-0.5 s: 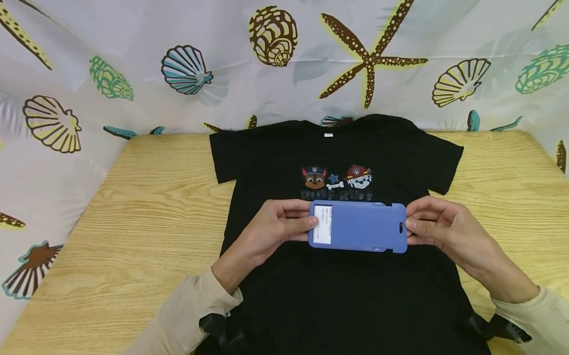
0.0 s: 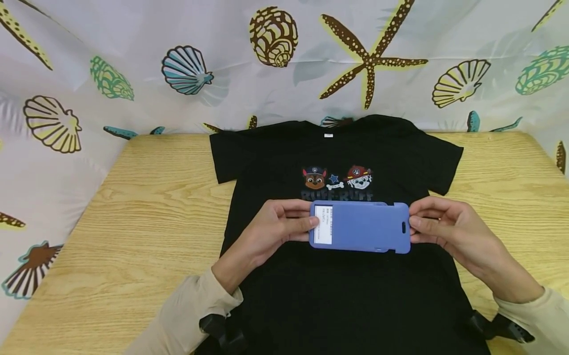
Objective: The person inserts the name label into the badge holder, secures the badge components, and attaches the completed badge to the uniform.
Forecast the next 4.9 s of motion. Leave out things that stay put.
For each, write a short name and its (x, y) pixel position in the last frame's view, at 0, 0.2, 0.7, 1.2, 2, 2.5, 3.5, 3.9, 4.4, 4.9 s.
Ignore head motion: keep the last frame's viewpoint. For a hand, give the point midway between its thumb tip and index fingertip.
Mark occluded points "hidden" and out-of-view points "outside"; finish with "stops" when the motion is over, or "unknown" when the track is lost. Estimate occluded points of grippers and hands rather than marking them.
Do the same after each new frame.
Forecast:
blue badge holder: (359, 227) (360, 228) (361, 231) (360, 233) (361, 235) (360, 237) (359, 241) stops
left hand: (300, 212) (301, 213) (303, 216) (304, 218) (305, 219) (305, 221) (310, 226) stops
right hand: (384, 214) (383, 217) (382, 221) (378, 223) (378, 225) (377, 228) (371, 232) stops

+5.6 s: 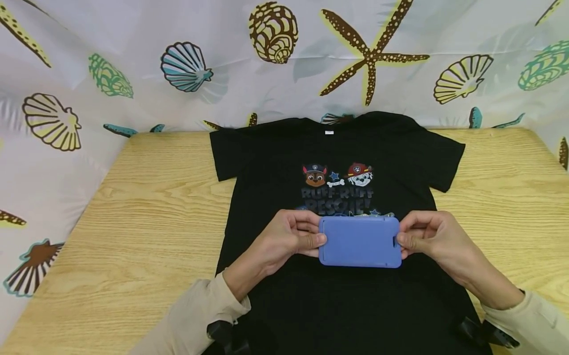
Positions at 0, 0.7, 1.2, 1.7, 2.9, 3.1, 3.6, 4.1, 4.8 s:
blue badge holder: (360, 242) (359, 241) (354, 235) (341, 213) (329, 207) stops
metal badge clip with clear strap and safety pin: (388, 215) (388, 215) (388, 215) (388, 215) (373, 215) (372, 216) hidden hidden hidden
left hand: (309, 229) (309, 227) (305, 221) (293, 203) (283, 197) stops
right hand: (368, 231) (367, 231) (365, 226) (369, 214) (344, 211) (342, 211) stops

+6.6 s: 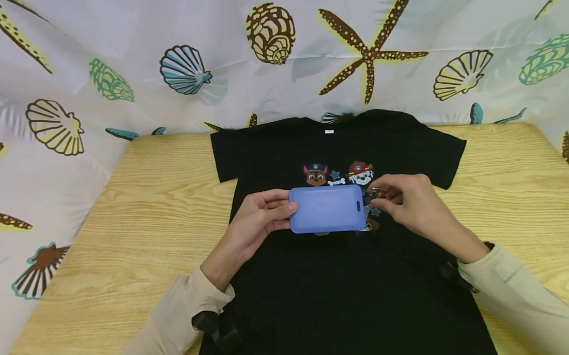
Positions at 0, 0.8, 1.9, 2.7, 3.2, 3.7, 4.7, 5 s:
blue badge holder: (327, 209) (327, 208) (331, 210) (334, 211) (355, 218) (353, 223) (353, 232) (354, 236)
metal badge clip with clear strap and safety pin: (373, 199) (384, 198) (383, 201) (379, 205) (371, 208) stops
left hand: (282, 200) (283, 199) (285, 202) (289, 204) (305, 221) (320, 222) (332, 210) (337, 212)
right hand: (347, 196) (366, 190) (364, 193) (362, 197) (357, 202) (354, 202) (352, 198) (350, 200)

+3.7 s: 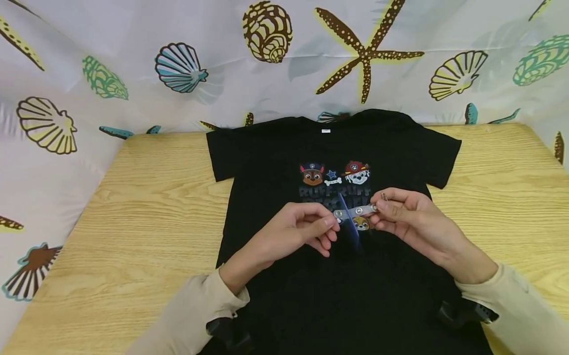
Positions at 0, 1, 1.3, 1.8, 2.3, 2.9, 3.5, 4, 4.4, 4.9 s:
blue badge holder: (349, 223) (350, 231) (351, 236) (353, 237) (357, 243) (357, 225) (356, 226) (355, 230) (353, 240) (356, 258)
left hand: (317, 221) (328, 210) (334, 212) (337, 215) (338, 214) (341, 210) (340, 209) (338, 208) (338, 211) (336, 216)
right hand: (351, 201) (349, 198) (346, 199) (341, 199) (339, 196) (340, 194) (341, 193) (339, 195) (341, 194) (337, 199)

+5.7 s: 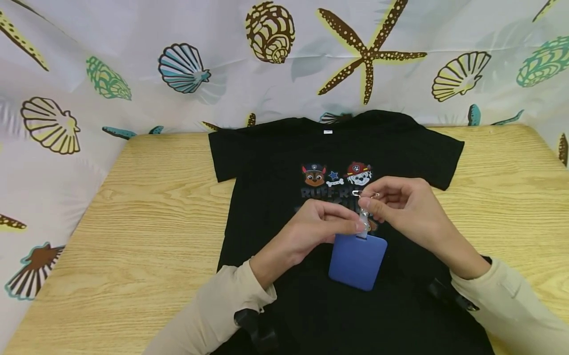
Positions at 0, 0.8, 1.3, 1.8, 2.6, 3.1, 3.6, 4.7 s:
blue badge holder: (357, 261) (358, 261) (355, 262) (356, 267) (346, 276) (354, 257) (378, 239) (369, 228)
metal badge clip with clear strap and safety pin: (365, 213) (365, 212) (364, 212) (366, 208) (377, 212) (376, 204) (384, 198) (373, 187)
left hand: (339, 220) (341, 220) (341, 219) (341, 216) (343, 222) (344, 212) (345, 205) (347, 174)
right hand: (339, 199) (340, 198) (340, 198) (342, 194) (353, 204) (355, 195) (360, 181) (358, 175)

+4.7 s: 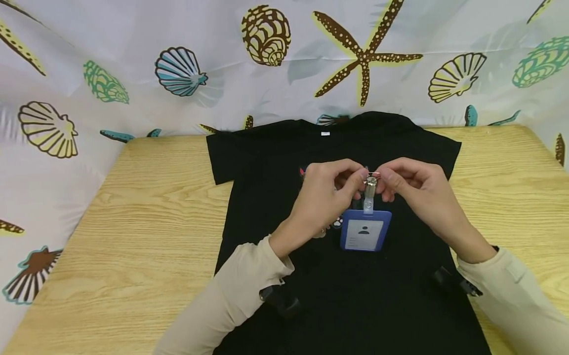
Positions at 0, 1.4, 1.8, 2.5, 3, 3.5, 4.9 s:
blue badge holder: (365, 230) (379, 245) (378, 243) (358, 228) (359, 224) (360, 222) (365, 216)
metal badge clip with clear strap and safety pin: (370, 188) (374, 198) (374, 197) (349, 180) (358, 181) (359, 181) (369, 181)
left hand: (344, 176) (342, 184) (341, 181) (327, 169) (335, 167) (335, 170) (341, 167)
right hand: (354, 177) (357, 186) (359, 185) (357, 167) (356, 165) (351, 164) (349, 166)

